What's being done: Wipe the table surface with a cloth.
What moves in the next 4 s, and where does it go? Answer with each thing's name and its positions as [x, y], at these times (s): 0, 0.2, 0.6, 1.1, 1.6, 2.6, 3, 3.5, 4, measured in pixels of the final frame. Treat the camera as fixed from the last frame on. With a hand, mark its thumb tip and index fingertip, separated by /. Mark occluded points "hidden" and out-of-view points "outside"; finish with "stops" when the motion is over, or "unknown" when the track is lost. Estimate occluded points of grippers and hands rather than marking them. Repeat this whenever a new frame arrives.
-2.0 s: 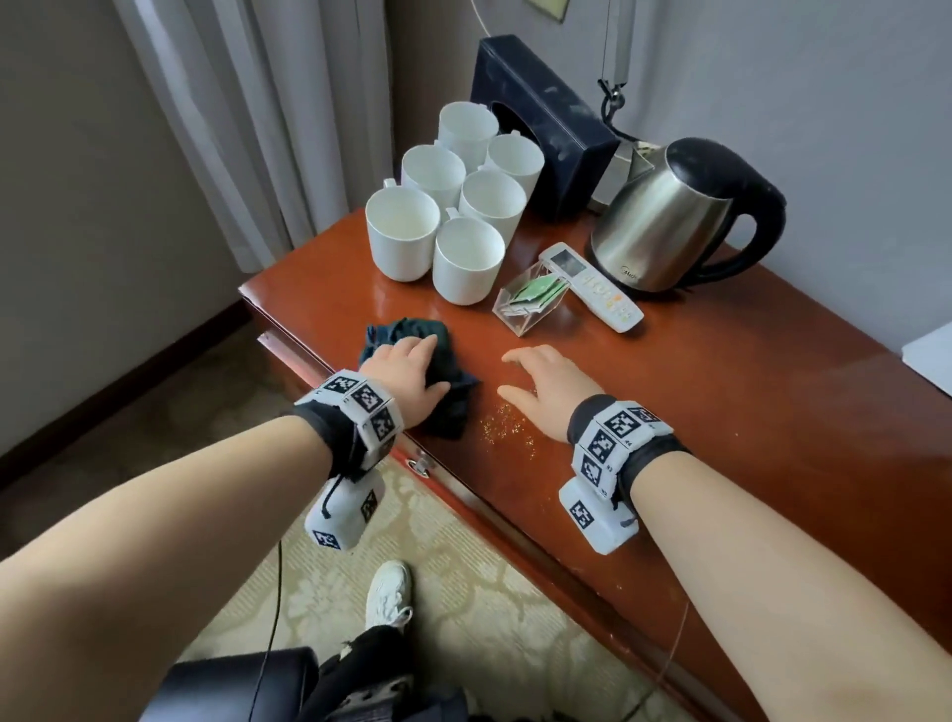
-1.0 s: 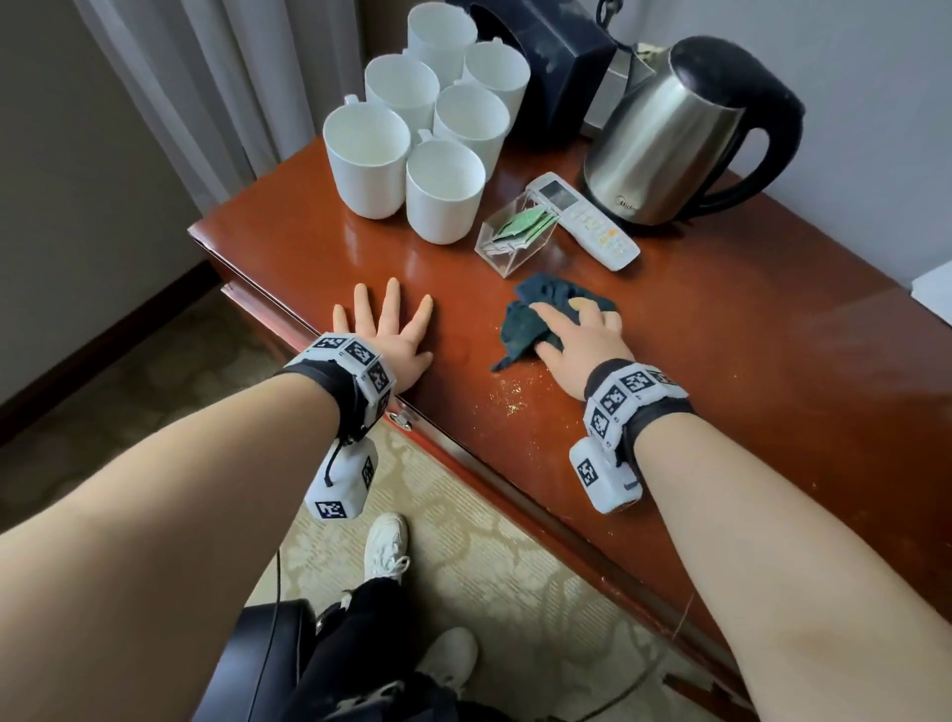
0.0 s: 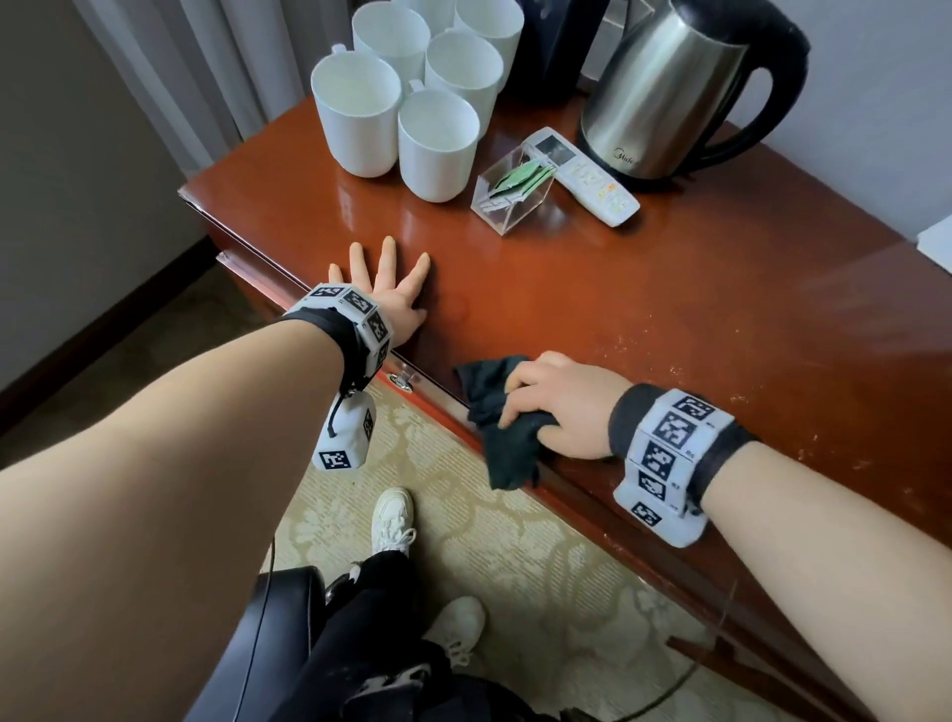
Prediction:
dark teal cloth: [504, 417] [535, 293] [528, 370] [669, 307] [600, 485] [663, 500] [579, 461] [640, 428] [903, 594]
left hand: [421, 308]/[426, 257] [437, 308]/[426, 256] [438, 312]/[424, 260] [526, 366]/[510, 307] [529, 368]/[511, 308] [527, 368]/[511, 312] [525, 368]/[511, 309] [576, 394]/[576, 337] [658, 466]/[653, 395]
right hand: [537, 413]/[489, 414] [554, 317]/[537, 289] [525, 422]/[518, 392] [648, 340]/[655, 313] [635, 512]/[594, 501] [699, 510]/[673, 497] [589, 514]/[554, 487] [622, 483]/[618, 440] [931, 592]/[926, 560]

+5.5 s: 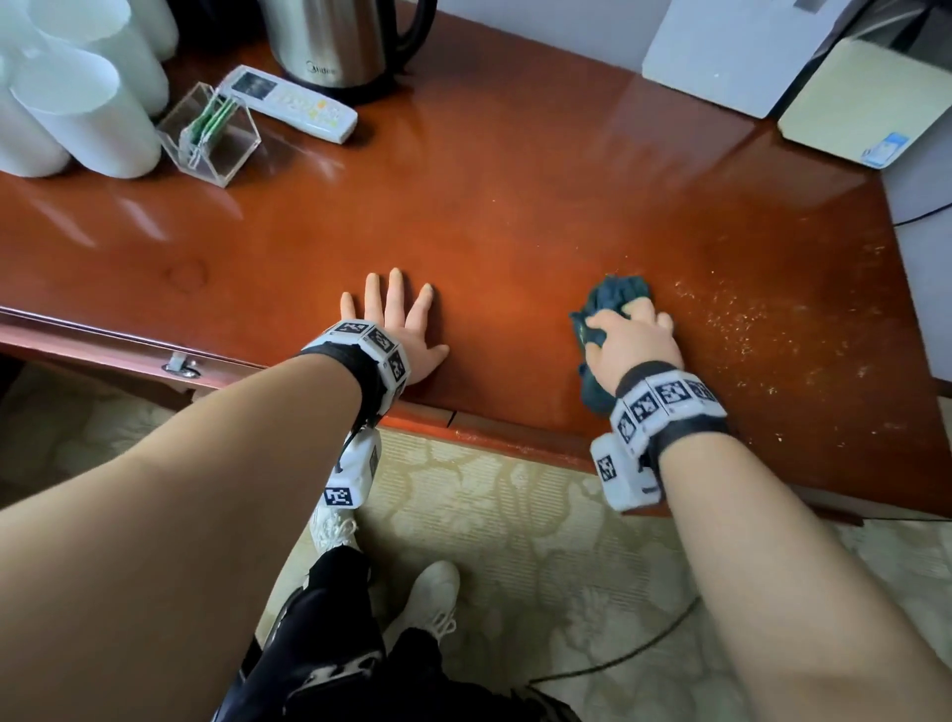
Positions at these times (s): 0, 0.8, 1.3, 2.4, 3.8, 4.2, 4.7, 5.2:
dark teal cloth: [610, 330] [691, 400] [625, 368] [895, 422] [809, 434] outside [813, 416] outside
left hand: [447, 345]/[426, 285] [448, 344]/[427, 285] [503, 363]/[508, 297] [670, 413]/[635, 333] [745, 451]/[697, 351] stops
right hand: [591, 338]/[583, 322] [693, 416]/[679, 399] [617, 407]/[606, 392] [918, 439]/[911, 406] [842, 457]/[826, 420] outside [832, 451]/[826, 419] outside

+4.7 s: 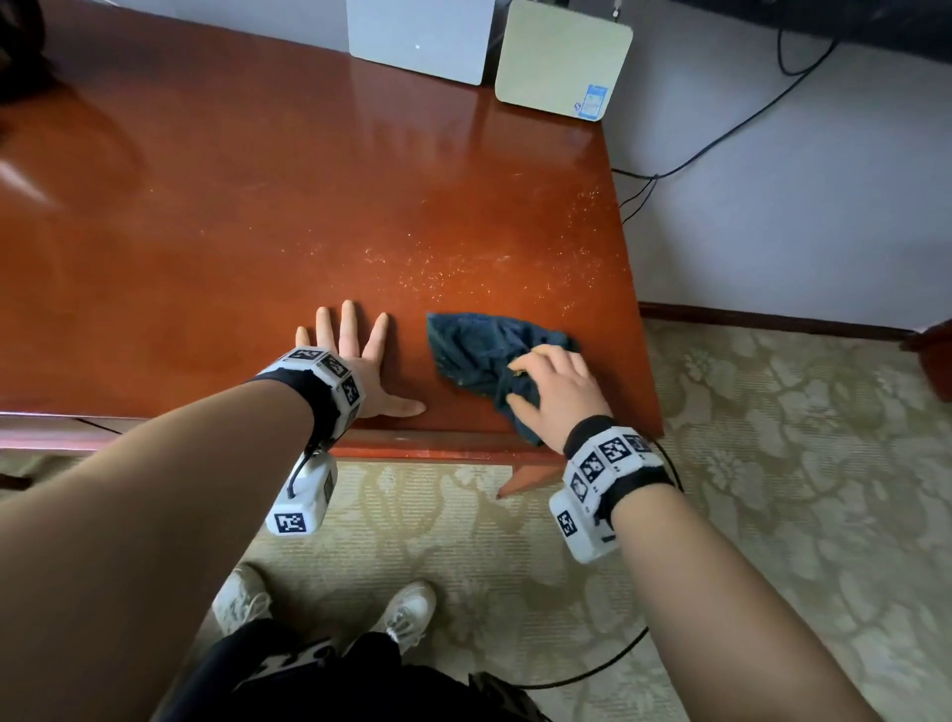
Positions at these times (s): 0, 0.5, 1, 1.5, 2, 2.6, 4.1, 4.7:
dark teal cloth: [495, 360] [600, 320] [596, 319] [407, 181] [190, 234] [148, 158] [239, 162] [314, 195]
left hand: [425, 408]/[382, 314] [427, 408]/[381, 314] [425, 407]/[381, 312] [293, 364]/[240, 272] [112, 291]/[36, 205] [123, 275]/[64, 187] stops
right hand: [511, 391]/[513, 361] [596, 325]/[602, 292] [588, 362]/[580, 341] [430, 189]/[424, 149] [129, 247]/[114, 207] [133, 148]/[140, 107] [227, 152]/[242, 134] [277, 237]/[287, 204]

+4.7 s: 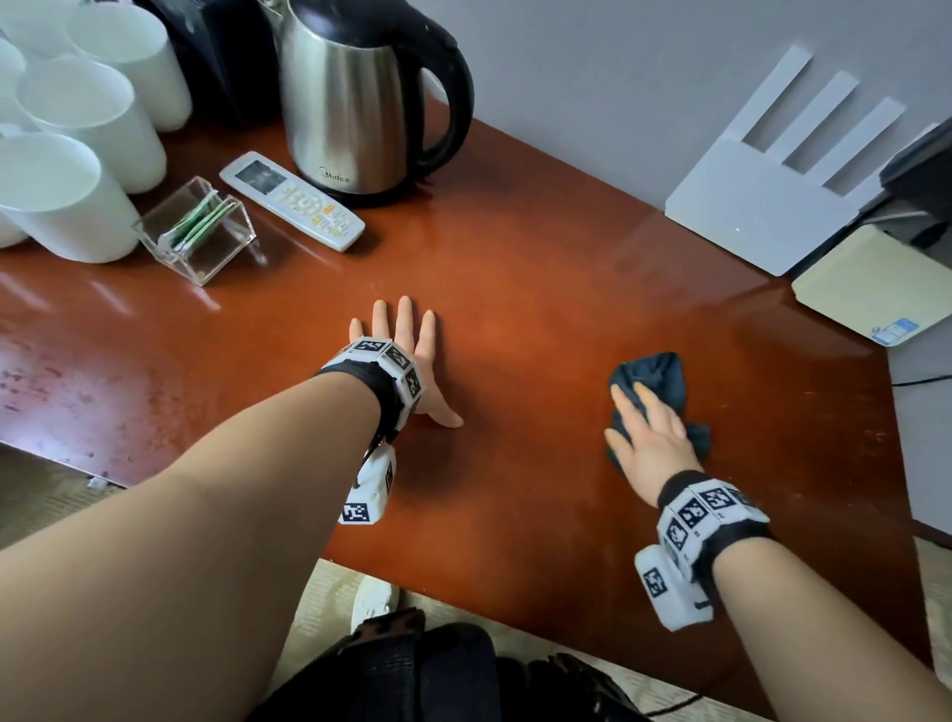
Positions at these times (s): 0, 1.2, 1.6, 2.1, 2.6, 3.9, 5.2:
dark teal cloth: [656, 399] [731, 480] [713, 473] [814, 476] [741, 485] [869, 549] [885, 421]
left hand: [460, 425]/[425, 310] [620, 493]/[588, 401] [666, 534]/[612, 437] [676, 546]/[613, 435] [676, 547]/[615, 436] [710, 547]/[680, 454] [819, 523]/[765, 430]
right hand: [605, 427]/[610, 385] [744, 477]/[708, 451] [722, 487]/[711, 439] [831, 488]/[807, 448] [755, 517]/[732, 472] [886, 581]/[861, 529] [899, 461]/[881, 428]

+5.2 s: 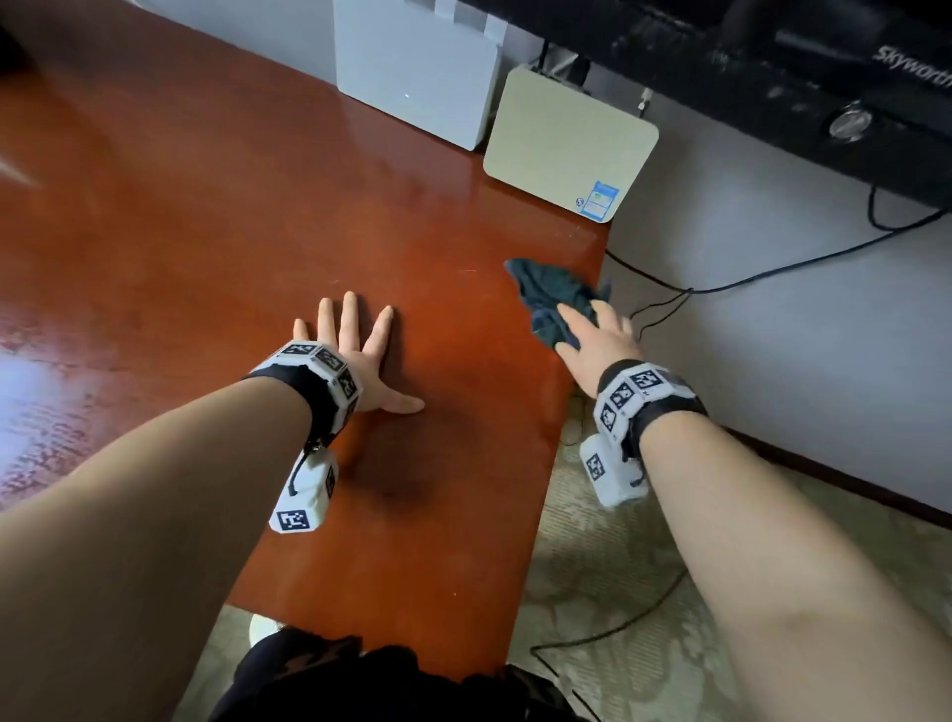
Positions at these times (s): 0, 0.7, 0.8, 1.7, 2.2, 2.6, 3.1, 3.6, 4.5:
dark teal cloth: [555, 298] [503, 323] [498, 318] [277, 269] [356, 243] [491, 255] [497, 235] [590, 263] [582, 270]
left hand: [425, 408]/[386, 308] [425, 407]/[385, 308] [425, 408]/[386, 308] [258, 362]/[220, 248] [260, 359]/[219, 248] [352, 335]/[340, 240] [440, 323]/[427, 232] stops
right hand: [563, 341]/[562, 310] [515, 329]/[529, 284] [494, 354]/[505, 301] [291, 304]/[276, 270] [360, 252]/[358, 211] [487, 274]/[482, 250] [504, 237]/[515, 177] [599, 270]/[593, 248] [582, 262]/[582, 244]

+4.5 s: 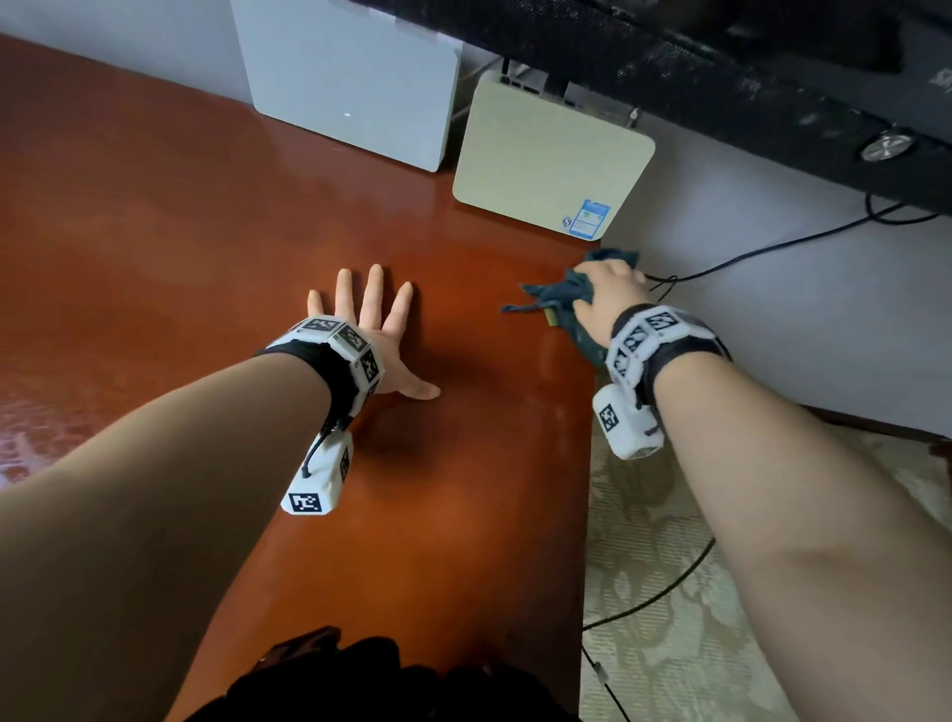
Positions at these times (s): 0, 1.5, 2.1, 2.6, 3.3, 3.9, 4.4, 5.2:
dark teal cloth: [580, 301] [419, 533] [445, 504] [290, 424] [558, 689] [20, 661] outside outside
left hand: [438, 394]/[405, 284] [329, 700]/[347, 571] [235, 620]/[211, 479] [211, 582]/[209, 434] [137, 682]/[120, 538] outside outside/[190, 637] outside
right hand: [581, 295]/[576, 268] [426, 586]/[424, 523] [462, 518]/[471, 457] [305, 462]/[299, 406] [559, 708]/[605, 651] outside/[23, 652] outside outside

